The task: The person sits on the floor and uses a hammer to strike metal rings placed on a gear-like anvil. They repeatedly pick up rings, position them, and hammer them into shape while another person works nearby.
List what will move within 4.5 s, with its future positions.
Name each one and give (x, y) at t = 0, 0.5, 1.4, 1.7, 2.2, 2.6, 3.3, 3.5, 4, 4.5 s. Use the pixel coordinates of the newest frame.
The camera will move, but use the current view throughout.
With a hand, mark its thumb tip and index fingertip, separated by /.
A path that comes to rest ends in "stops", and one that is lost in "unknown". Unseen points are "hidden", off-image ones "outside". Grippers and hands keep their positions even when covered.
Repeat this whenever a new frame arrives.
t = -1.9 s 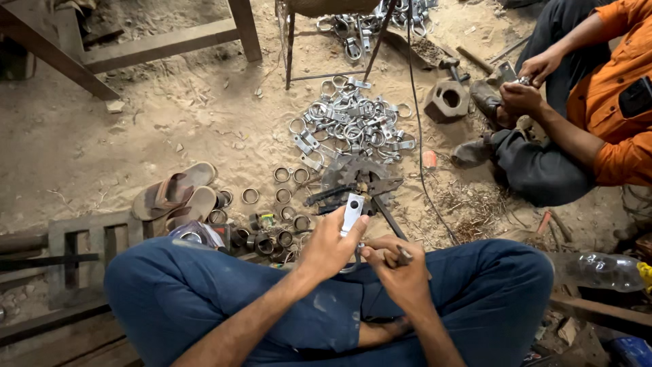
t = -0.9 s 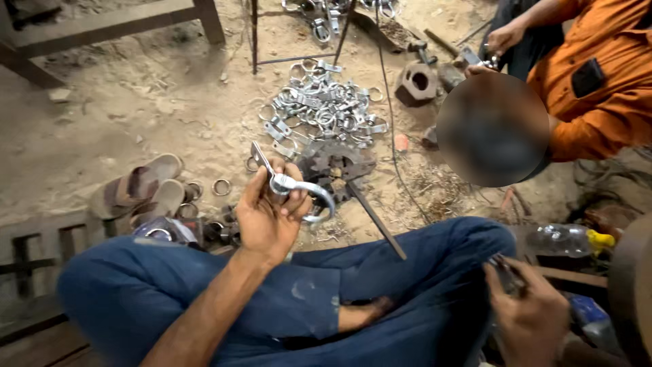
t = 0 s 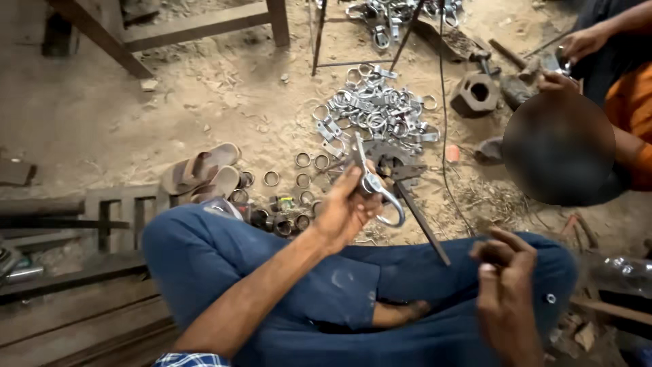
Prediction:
flat silver bracket with rolled eye: (364, 168) (370, 173) (374, 178) (376, 181) (378, 188) (380, 185) (394, 186) (395, 186) (400, 181) (453, 180)
silver U-shaped shackle: (387, 207) (384, 219) (378, 214) (382, 220) (391, 230) (398, 229) (405, 226) (407, 225) (409, 218) (440, 222)
open-ended wrench: (494, 255) (442, 238) (397, 230) (395, 232) (412, 220) (425, 203) (434, 208) (438, 207) (447, 209) (487, 217)
silver bolt: hidden hidden hidden hidden hidden (381, 207) (387, 206) (389, 207) (391, 200) (417, 355)
left hand: (354, 170)/(366, 171) (366, 177)/(376, 182) (371, 186)/(383, 184) (374, 189)/(389, 191) (377, 197)/(389, 197) (387, 213)/(388, 186) (395, 217)/(404, 196) (394, 216)/(406, 194) (388, 207)/(390, 199) (394, 349)/(404, 345)
right hand: (486, 258)/(494, 232) (430, 217)/(426, 193) (373, 229)/(397, 184) (383, 220)/(400, 186) (395, 210)/(400, 198) (398, 207)/(408, 199) (406, 205)/(413, 202) (401, 209)/(411, 204) (409, 205)/(420, 204) (453, 202)/(462, 207)

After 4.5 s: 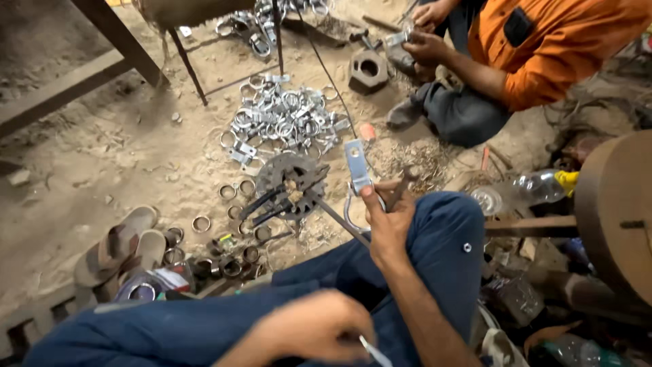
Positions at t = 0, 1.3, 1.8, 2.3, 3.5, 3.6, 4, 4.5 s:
flat silver bracket with rolled eye: (358, 166) (292, 200) (253, 196) (226, 184) (242, 191) (238, 190) (233, 196) (245, 196)
silver U-shaped shackle: (360, 211) (317, 241) (311, 247) (306, 297) (322, 327) stops
open-ended wrench: (399, 191) (344, 202) (330, 210) (300, 256) (296, 303) (294, 293) (300, 307) (329, 328)
left hand: (351, 356)/(361, 348) (288, 213)/(299, 205) (254, 199)/(265, 196) (247, 196)/(234, 169) (262, 202)/(251, 179) (263, 203)/(253, 178) (252, 199)/(249, 180) (263, 206)/(261, 189)
right hand: (364, 189)/(376, 189) (311, 221)/(321, 215) (302, 229)/(305, 217) (288, 274)/(280, 273) (306, 328)/(307, 311) (301, 321)/(308, 301) (307, 308)/(303, 307) (330, 319)/(321, 312)

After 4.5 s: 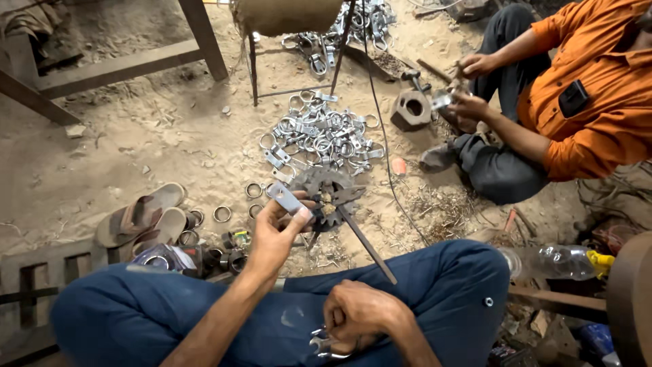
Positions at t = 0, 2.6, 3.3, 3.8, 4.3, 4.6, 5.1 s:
flat silver bracket with rolled eye: (288, 201) hidden (311, 181) (314, 188) (332, 197) stops
metal-handled hammer: (362, 236) (348, 206) (371, 199) (417, 215) (377, 203) stops
left hand: (304, 213)/(304, 198) (143, 331)/(131, 327) (301, 187)/(294, 182) (307, 200)/(298, 189) (319, 207)/(322, 198) (321, 206)/(323, 198) (325, 207)/(325, 196)
right hand: (339, 337)/(332, 329) (350, 234)/(352, 216) (372, 229)/(381, 200) (392, 233)/(396, 218) (371, 227)/(369, 212) stops

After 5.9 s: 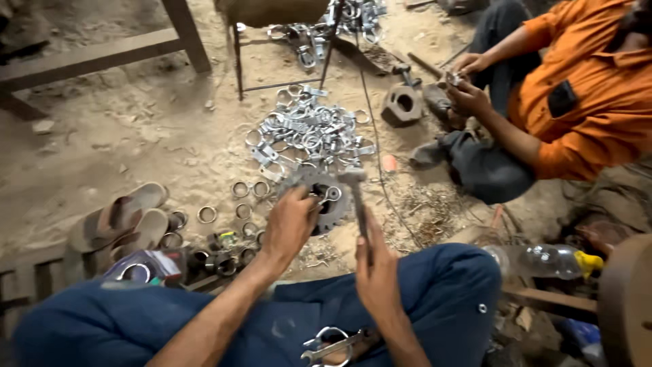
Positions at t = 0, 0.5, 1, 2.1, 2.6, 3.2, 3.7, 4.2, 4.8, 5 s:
flat silver bracket with rolled eye: (328, 197) (328, 197) (327, 196) (326, 194) (328, 194) (310, 182) (299, 184) (295, 186) (310, 191) (314, 192)
metal-handled hammer: (361, 214) (355, 221) (357, 220) (385, 211) (354, 219) (376, 207) (367, 207) (359, 209) (378, 206) (375, 208)
left hand: (321, 208)/(321, 204) (320, 210)/(320, 202) (320, 210)/(321, 201) (317, 208)/(319, 200) (321, 208)/(322, 198) (309, 197)/(306, 180) (305, 185)/(304, 189) (306, 186)/(297, 174) (317, 200)/(308, 184) (314, 200)/(311, 183)
right hand: (363, 236)/(370, 205) (354, 243)/(360, 213) (356, 244)/(363, 214) (374, 235)/(368, 231) (353, 238)/(353, 238) (375, 233)/(366, 236) (366, 232)/(356, 237) (362, 234)/(350, 238) (378, 230)/(362, 222) (376, 230)/(361, 222)

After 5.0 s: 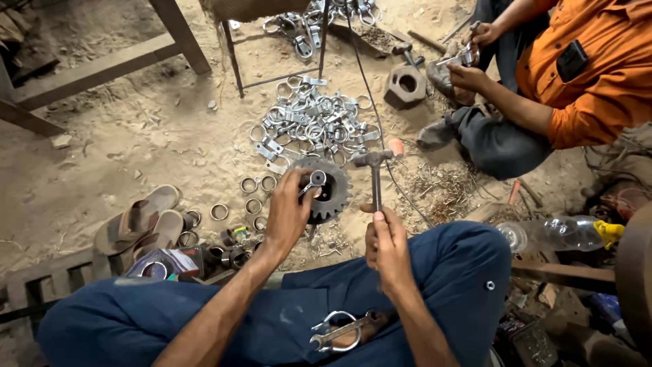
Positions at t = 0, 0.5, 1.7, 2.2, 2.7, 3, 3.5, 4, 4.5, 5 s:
flat silver bracket with rolled eye: (314, 181) (322, 183) (319, 185) (327, 181) (309, 180) (300, 165) (297, 168) (322, 187) (345, 197) (349, 208)
metal-handled hammer: (377, 194) (370, 195) (342, 209) (358, 199) (428, 190) (382, 192) (366, 196) (366, 196) (383, 201) (388, 195)
left hand: (314, 190)/(311, 173) (316, 192)/(321, 175) (316, 195)/(319, 187) (318, 192)/(320, 184) (313, 189)/(309, 185) (308, 179)/(311, 172) (307, 170)/(301, 171) (332, 197)/(320, 179) (336, 213)/(329, 191) (341, 222)/(341, 204)
right hand: (378, 215)/(363, 209) (378, 216)/(359, 212) (348, 231)/(344, 228) (360, 224)/(357, 219) (416, 212)/(407, 211) (380, 216)/(371, 215) (364, 219)/(358, 220) (361, 221)/(356, 222) (367, 216)/(364, 212) (389, 217)/(378, 214)

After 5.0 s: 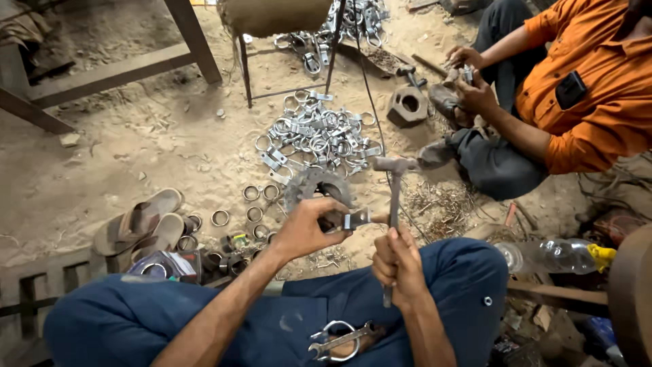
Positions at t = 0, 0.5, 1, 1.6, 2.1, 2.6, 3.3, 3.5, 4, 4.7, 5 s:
flat silver bracket with rolled eye: (354, 219) (340, 202) (337, 197) (325, 179) (298, 173) (295, 182) (315, 188) (334, 189) (332, 192) stops
metal-handled hammer: (393, 209) (433, 213) (459, 222) (449, 221) (398, 213) (391, 216) (394, 210) (395, 211) (375, 208) (376, 208) (370, 213)
left hand: (346, 233)/(347, 215) (339, 221)/(334, 202) (332, 216)/(327, 196) (325, 199)/(311, 187) (296, 173)/(293, 169) (303, 180)/(294, 176) (319, 195)/(316, 184) (322, 201)/(324, 191) (322, 206)/(325, 195) (324, 206)/(324, 199) (322, 208)/(323, 201)
right hand: (393, 230)/(382, 226) (425, 224)/(412, 222) (448, 234)/(435, 226) (443, 230)/(427, 226) (394, 227)/(379, 226) (390, 230)/(375, 229) (392, 225)/(377, 227) (392, 224)/(377, 226) (371, 226)/(363, 227) stops

